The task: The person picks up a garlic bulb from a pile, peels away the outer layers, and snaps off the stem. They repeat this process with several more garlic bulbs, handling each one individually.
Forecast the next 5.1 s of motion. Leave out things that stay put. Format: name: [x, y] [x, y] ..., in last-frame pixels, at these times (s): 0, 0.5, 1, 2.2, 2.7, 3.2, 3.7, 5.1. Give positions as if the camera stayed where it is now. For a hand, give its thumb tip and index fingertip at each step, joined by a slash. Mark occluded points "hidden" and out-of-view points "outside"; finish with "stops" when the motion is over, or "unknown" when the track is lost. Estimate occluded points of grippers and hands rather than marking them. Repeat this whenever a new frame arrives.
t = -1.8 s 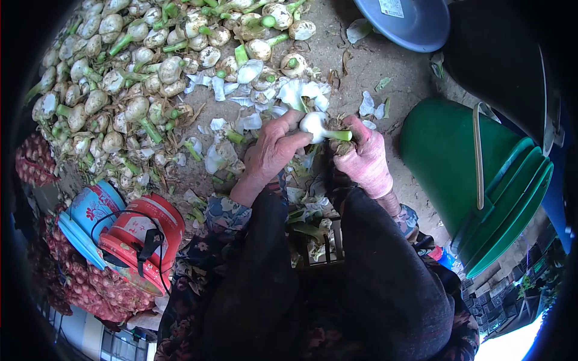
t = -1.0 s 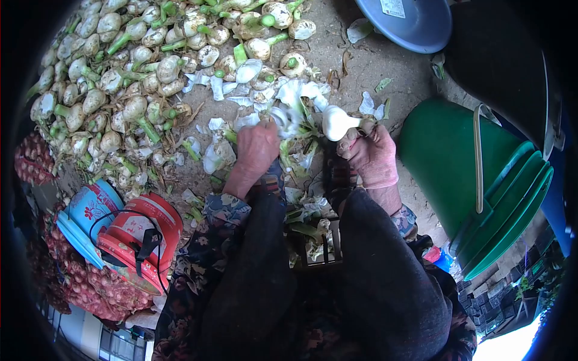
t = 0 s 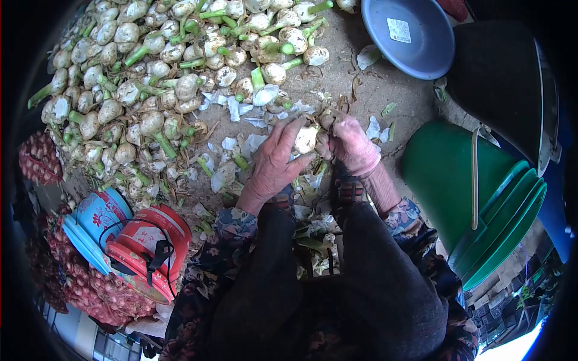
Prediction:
garlic bulb with green stem: [306, 139] [303, 151] [301, 175] [322, 148] [316, 156] [311, 162] [308, 186] [525, 269]
left hand: [308, 155]/[302, 119] [294, 154]/[299, 137] [282, 166]/[303, 154] [316, 162]/[306, 139] [311, 162]/[302, 145] [317, 176]/[307, 143] [297, 165]/[312, 172] [278, 125]/[267, 117]
right hand: [326, 125]/[315, 121] [326, 149]/[317, 132] [334, 148]/[325, 130] [359, 142]/[351, 148] [334, 155]/[333, 139] [341, 170]/[329, 143] [327, 170]/[328, 155] [377, 144]/[364, 125]

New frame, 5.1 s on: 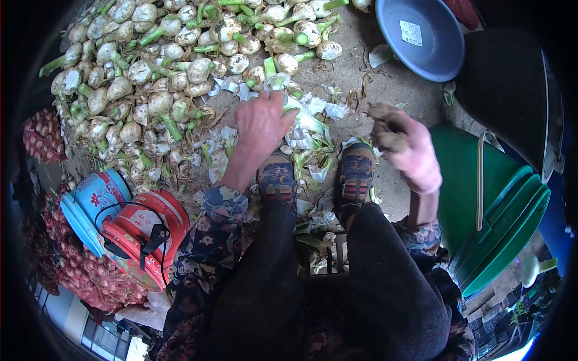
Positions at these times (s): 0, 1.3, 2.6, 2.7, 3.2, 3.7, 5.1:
garlic bulb with green stem: [287, 94] [304, 141] [305, 153] [307, 161] [316, 158] [315, 150] hidden
garlic bulb with green stem: [256, 78] [256, 78] [256, 78] [256, 78] [256, 78] [256, 78] [297, 156]
left hand: [287, 114]/[277, 105] [315, 154]/[293, 122] [308, 160]/[308, 137] [312, 149]/[312, 143] [276, 157]/[264, 138] [306, 156]/[308, 137] [310, 155]/[305, 143]
right hand: [386, 135]/[373, 117] [320, 140]/[320, 147] [324, 169]/[327, 147] [323, 172]/[325, 154] [335, 164]/[337, 158] [330, 164]/[332, 150] [306, 164]/[307, 144]

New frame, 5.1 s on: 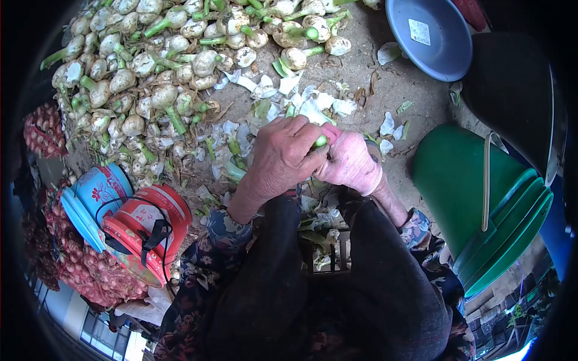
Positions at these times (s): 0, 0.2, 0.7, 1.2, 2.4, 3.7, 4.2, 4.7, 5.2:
garlic bulb with green stem: [305, 152] [307, 167] [315, 151] [310, 157] [373, 127] hidden hidden hidden hidden
garlic bulb with green stem: [294, 59] [294, 59] [294, 59] [294, 59] [294, 59] [317, 133] [315, 158] [323, 151] [348, 124]
left hand: [320, 151]/[315, 139] [314, 160]/[308, 134] [319, 173]/[309, 133] [292, 144]/[310, 140] [265, 173]/[259, 162] [321, 146]/[319, 125] [297, 150]/[316, 146] [312, 131]/[317, 126] [319, 156]/[310, 138]
right hand: [314, 159]/[316, 140] [318, 157]/[322, 149] [332, 152]/[327, 144] [332, 161]/[331, 147] [400, 128]/[387, 124] [344, 139]/[338, 133] [326, 152]/[331, 135] [345, 144]/[340, 150] [372, 125]/[362, 124]

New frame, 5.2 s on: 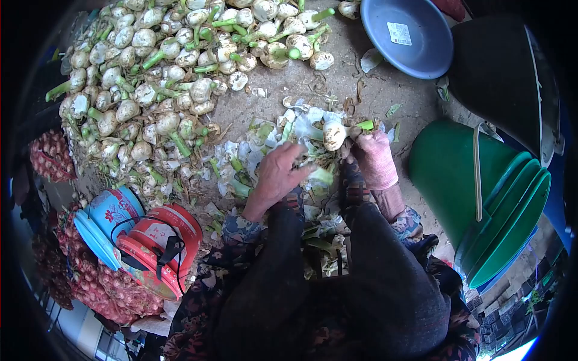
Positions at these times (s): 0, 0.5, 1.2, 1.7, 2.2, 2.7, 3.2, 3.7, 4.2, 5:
garlic bulb with green stem: [335, 135] [324, 131] [321, 131] [321, 134] [338, 134] [537, 238] hidden hidden hidden hidden
garlic bulb with dry stem: [322, 60] [322, 60] [322, 60] [322, 60] [322, 60] [322, 59] [303, 119] [310, 147] [307, 148] [311, 165]
left hand: [312, 167]/[303, 151] [303, 145]/[304, 129] [303, 148]/[305, 134] [315, 146]/[317, 138] [267, 148]/[263, 144] [298, 108]/[291, 98] [312, 122]/[304, 106] [331, 158]/[312, 125] [299, 143]/[305, 139] [302, 142]/[310, 139]
right hand: [356, 133]/[348, 133] [334, 138]/[341, 125] [336, 136]/[337, 126] [337, 138]/[338, 129] [370, 128]/[357, 133] [342, 67]/[346, 47] [331, 116]/[324, 108] [314, 140]/[317, 131] [321, 148]/[317, 136] [325, 155]/[320, 146]

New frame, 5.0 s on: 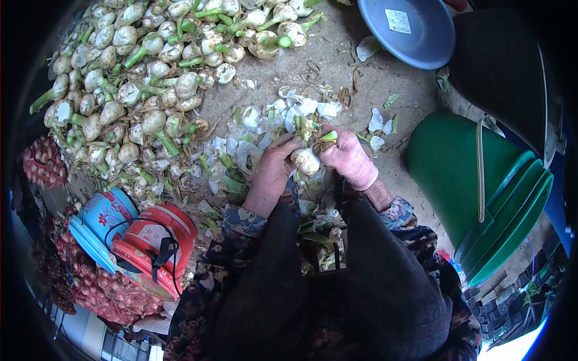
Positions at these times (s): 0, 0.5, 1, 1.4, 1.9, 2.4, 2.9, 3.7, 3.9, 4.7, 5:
garlic bulb with dry stem: [305, 161] [339, 118] [331, 123] hidden hidden hidden hidden hidden hidden hidden hidden
garlic bulb with brownish skin: [265, 44] [265, 44] [265, 44] [263, 46] [290, 91] [291, 119] [293, 162] [313, 144] [322, 140] [542, 247] hidden
large garlic bulb with green stem: [292, 34] [292, 34] [292, 34] [292, 34] [292, 34] [292, 34] [292, 34] [292, 34] [292, 34] [291, 35] [313, 94]
left hand: [294, 137]/[303, 133] [297, 162]/[282, 154] [281, 131]/[273, 131] [270, 68]/[254, 53] [300, 101]/[288, 73] [304, 134]/[286, 95] [281, 141]/[299, 138] [291, 153]/[287, 145] [301, 179]/[299, 174] [304, 48]/[289, 25] [319, 111]/[313, 76]
right hand: [320, 151]/[314, 141] [365, 113]/[350, 114] [355, 114]/[343, 117] [480, 117]/[438, 66] [302, 78]/[301, 71] [329, 101]/[320, 106] [322, 127]/[318, 118] [343, 128]/[334, 135] [358, 118]/[350, 125] [419, 80]/[388, 66] [329, 86]/[328, 94]

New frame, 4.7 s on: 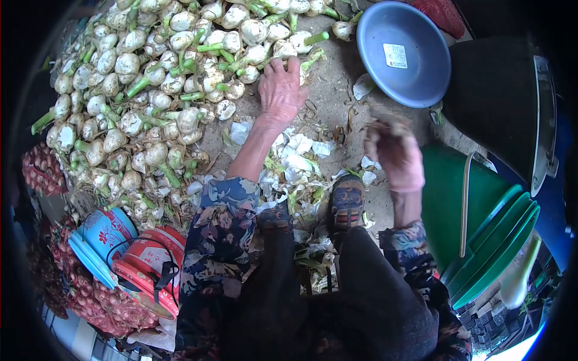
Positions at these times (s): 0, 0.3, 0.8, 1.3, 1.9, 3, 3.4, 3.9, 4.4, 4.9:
large garlic bulb with green stem: [291, 74] [310, 140] [300, 166] [297, 206] [308, 203] [301, 156] [302, 156] [321, 157] [316, 158] [314, 184]
left hand: [303, 88]/[289, 64] [315, 155]/[311, 123] [301, 179]/[293, 149] [280, 183]/[298, 177] [298, 180]/[309, 178] [292, 163]/[286, 150] [284, 164]/[277, 166] [267, 181]/[264, 181] [265, 175]/[262, 171] [201, 92]/[186, 89]
right hand: [410, 137]/[382, 118] [325, 132]/[324, 138] [328, 166]/[319, 160] [316, 194]/[315, 174] [339, 185]/[335, 192] [316, 173]/[318, 159] [319, 174]/[323, 164] [368, 159]/[343, 154] [358, 157]/[347, 165] [333, 170]/[335, 162]

